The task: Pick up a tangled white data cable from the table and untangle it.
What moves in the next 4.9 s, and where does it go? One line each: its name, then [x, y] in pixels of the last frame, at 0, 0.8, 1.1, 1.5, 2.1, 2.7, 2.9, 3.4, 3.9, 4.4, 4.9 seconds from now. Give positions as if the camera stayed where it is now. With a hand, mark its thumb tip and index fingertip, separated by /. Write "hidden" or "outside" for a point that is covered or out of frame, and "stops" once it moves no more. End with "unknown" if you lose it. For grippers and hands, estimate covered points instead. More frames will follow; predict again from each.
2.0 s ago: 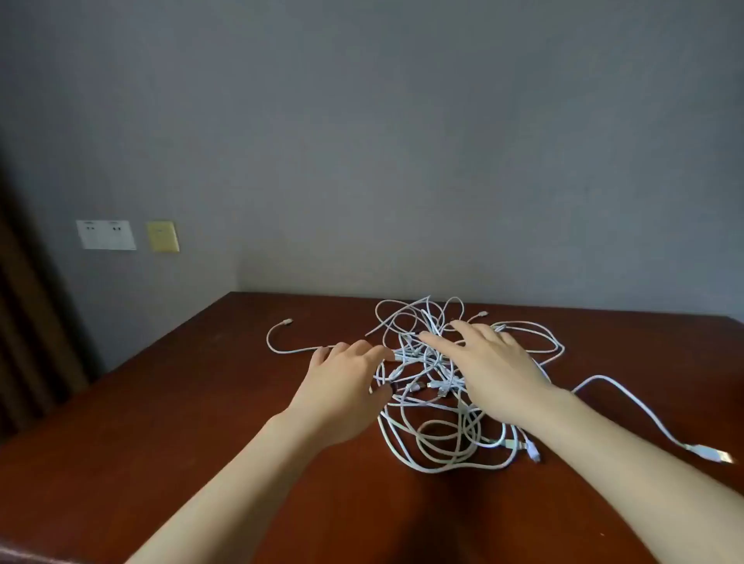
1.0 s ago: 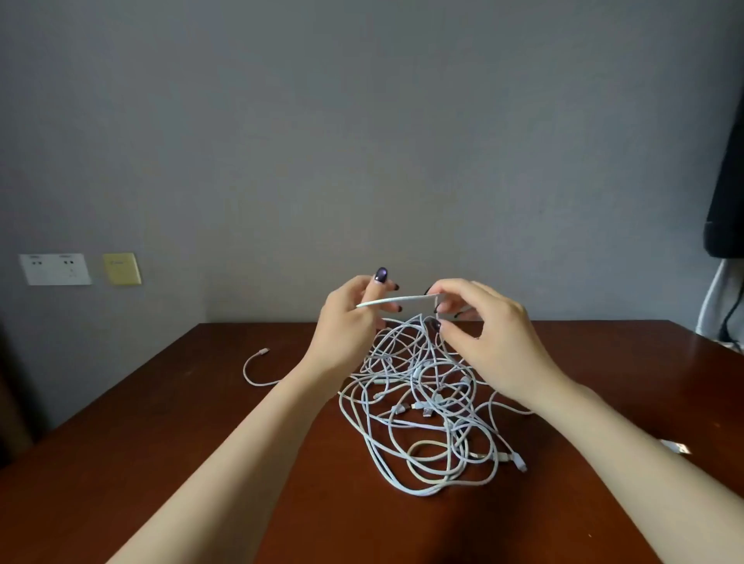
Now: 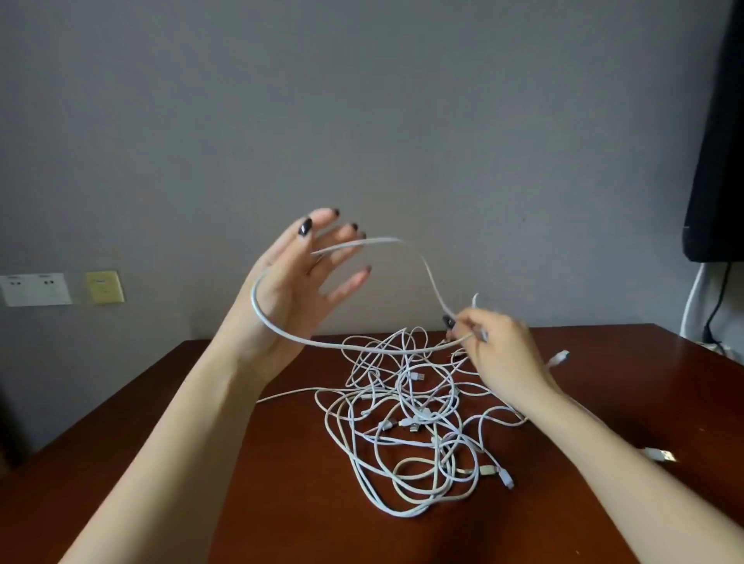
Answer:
white data cable: [349, 347] [442, 300] [432, 334] [426, 314] [403, 299] [436, 353] [470, 351] [470, 346] [442, 420] [415, 350] [478, 355]
left hand: [314, 215]/[340, 219] [407, 405]/[373, 357] [412, 405]/[380, 351] [351, 389]/[349, 354] [332, 370]/[329, 345] [408, 363]/[406, 342] [477, 395]/[477, 370] [455, 371]/[463, 356] [397, 380]/[416, 391] [410, 365]/[432, 372] [451, 395]/[457, 374]
right hand: [455, 322]/[446, 332] [443, 398]/[436, 366] [426, 411]/[407, 389] [391, 442]/[355, 392] [425, 405]/[404, 375] [450, 376]/[439, 377] [476, 358]/[469, 358] [473, 360]/[463, 351] [482, 382]/[459, 345] [477, 361]/[465, 342] [468, 360]/[461, 365]

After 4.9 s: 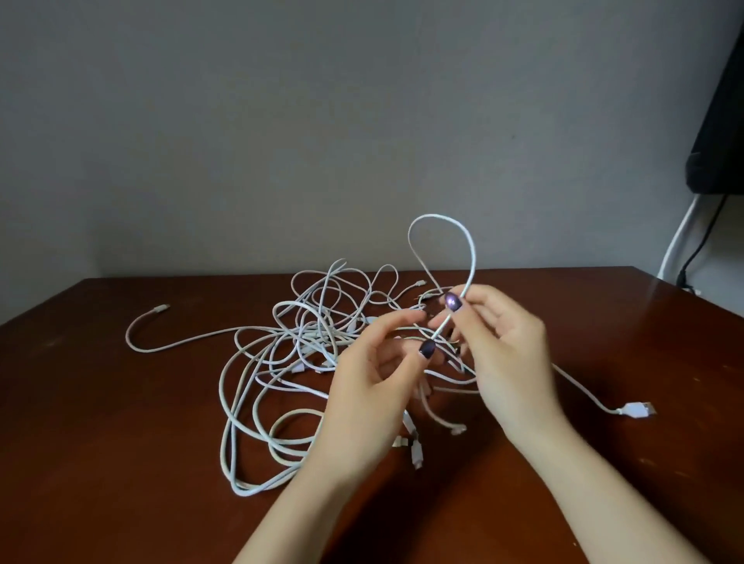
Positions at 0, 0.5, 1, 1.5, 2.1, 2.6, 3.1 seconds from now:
white data cable: [464, 291] [454, 285] [461, 328] [404, 298] [406, 314] [362, 372] [359, 360]
left hand: [422, 347]/[432, 318] [393, 330]/[421, 340] [428, 333]/[439, 373] [364, 317]/[391, 313] [411, 343]/[430, 341] [329, 302]/[356, 296] [317, 291]/[345, 270]
right hand: [448, 298]/[439, 305] [501, 282]/[550, 224] [458, 305]/[437, 287] [412, 346]/[394, 288] [385, 379]/[376, 306] [369, 382]/[338, 335] [395, 362]/[393, 385]

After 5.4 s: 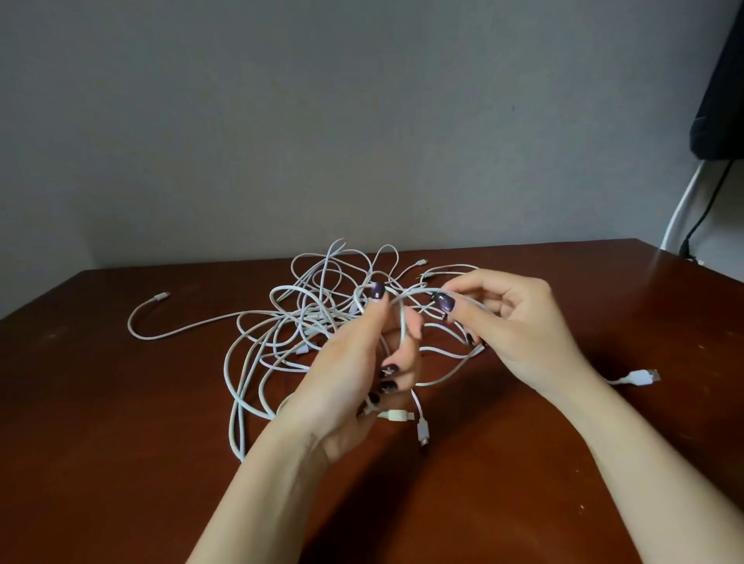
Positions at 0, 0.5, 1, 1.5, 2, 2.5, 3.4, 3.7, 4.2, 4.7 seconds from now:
white data cable: [405, 305] [435, 312] [423, 309] [422, 306] [416, 300] [369, 283] [293, 296] [313, 313] [341, 284] [312, 296]
left hand: [379, 282]/[422, 321] [417, 295]/[450, 383] [410, 281]/[440, 368] [398, 286]/[447, 328] [383, 290]/[432, 329] [344, 290]/[391, 287] [315, 292]/[341, 304] [282, 286]/[285, 286] [363, 286]/[369, 315] [320, 267]/[333, 289]
right hand: [433, 301]/[436, 299] [442, 277]/[438, 300] [417, 278]/[404, 320] [436, 280]/[451, 324] [442, 273]/[443, 290] [438, 292]/[418, 264] [399, 355]/[376, 274] [446, 307]/[439, 314] [518, 282]/[562, 228] [401, 327]/[410, 345]

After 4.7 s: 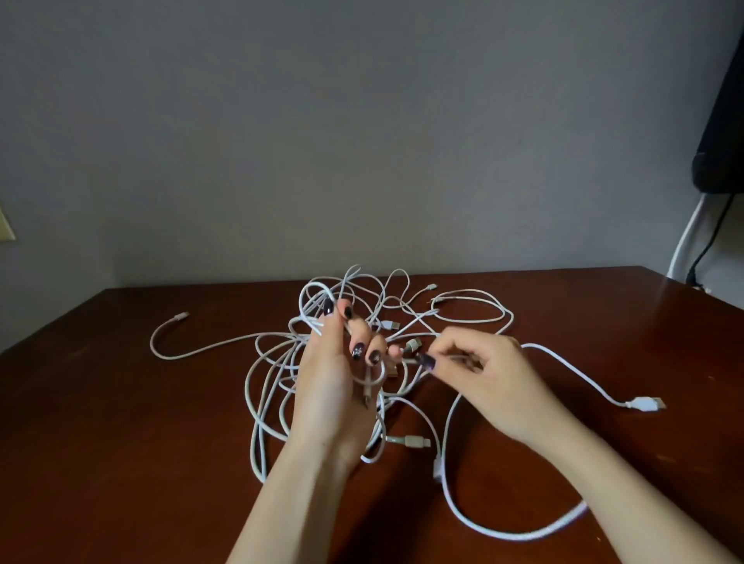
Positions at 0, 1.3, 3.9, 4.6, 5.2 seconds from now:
white data cable: [337, 326] [429, 338] [396, 319] [371, 321] [335, 316]
left hand: [344, 298]/[357, 319] [426, 333]/[423, 369] [375, 330]/[412, 340] [357, 329]/[392, 342] [344, 321]/[375, 337]
right hand: [422, 358]/[429, 374] [457, 365]/[455, 358] [465, 324]/[439, 300] [403, 395]/[373, 328] [377, 410]/[362, 328]

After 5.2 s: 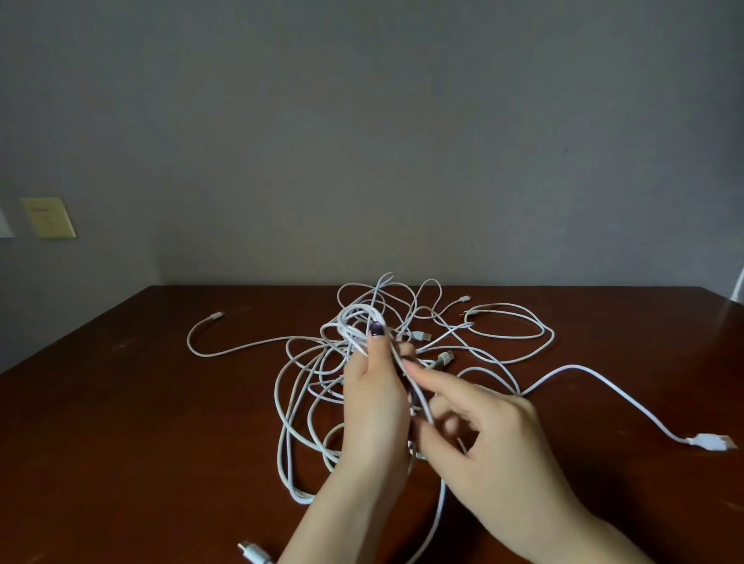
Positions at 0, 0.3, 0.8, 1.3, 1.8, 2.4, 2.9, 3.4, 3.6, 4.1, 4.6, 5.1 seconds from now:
white data cable: [370, 323] [308, 328] [320, 343] [367, 332] [386, 331] [379, 318] [393, 327] [404, 319] [412, 322] [501, 381] [515, 388] [502, 373]
left hand: [378, 328]/[409, 347] [314, 318]/[341, 334] [320, 315]/[321, 331] [374, 311]/[379, 345] [409, 323]/[400, 353] [390, 307]/[408, 338] [408, 324]/[411, 355] [423, 316]/[437, 358] [428, 324]/[429, 369] [482, 355]/[472, 428] [507, 370]/[502, 439] [488, 356]/[500, 397]
right hand: [411, 424]/[399, 337] [357, 487]/[343, 431] [381, 422]/[390, 438] [444, 397]/[440, 413] [444, 404]/[445, 421] [449, 411]/[466, 427] [474, 388]/[504, 365] [462, 391]/[486, 375] [456, 401]/[482, 382] [478, 426]/[463, 328] [483, 423]/[488, 394] [479, 383]/[496, 359]

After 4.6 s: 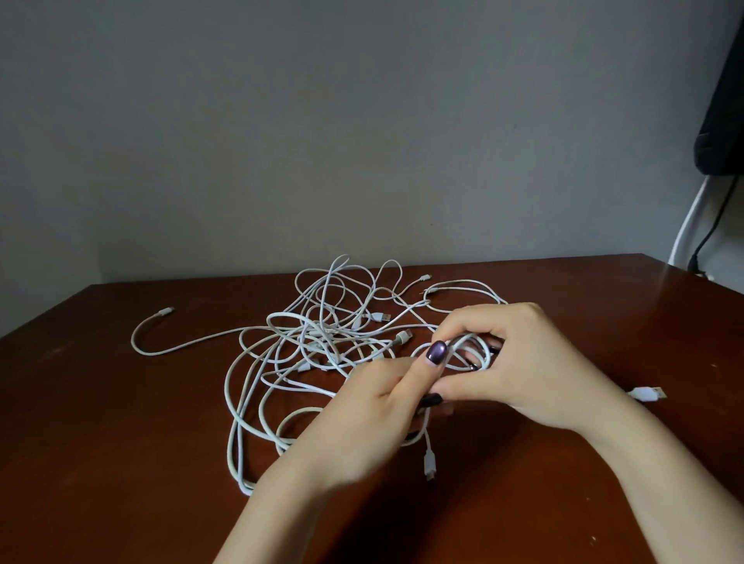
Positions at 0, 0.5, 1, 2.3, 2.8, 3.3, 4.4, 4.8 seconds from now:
white data cable: [456, 358] [444, 345] [442, 355] [448, 359] [447, 386] [457, 371] [385, 317] [379, 329]
left hand: [446, 341]/[446, 410] [429, 329]/[442, 369] [412, 357]/[447, 346] [413, 353]/[412, 417] unknown
right hand: [426, 396]/[429, 367] [422, 357]/[439, 332] [423, 365]/[428, 336] [421, 379]/[431, 338] [443, 381]/[420, 354] [429, 370]/[412, 357] [409, 358]/[384, 358] [416, 370]/[428, 396]

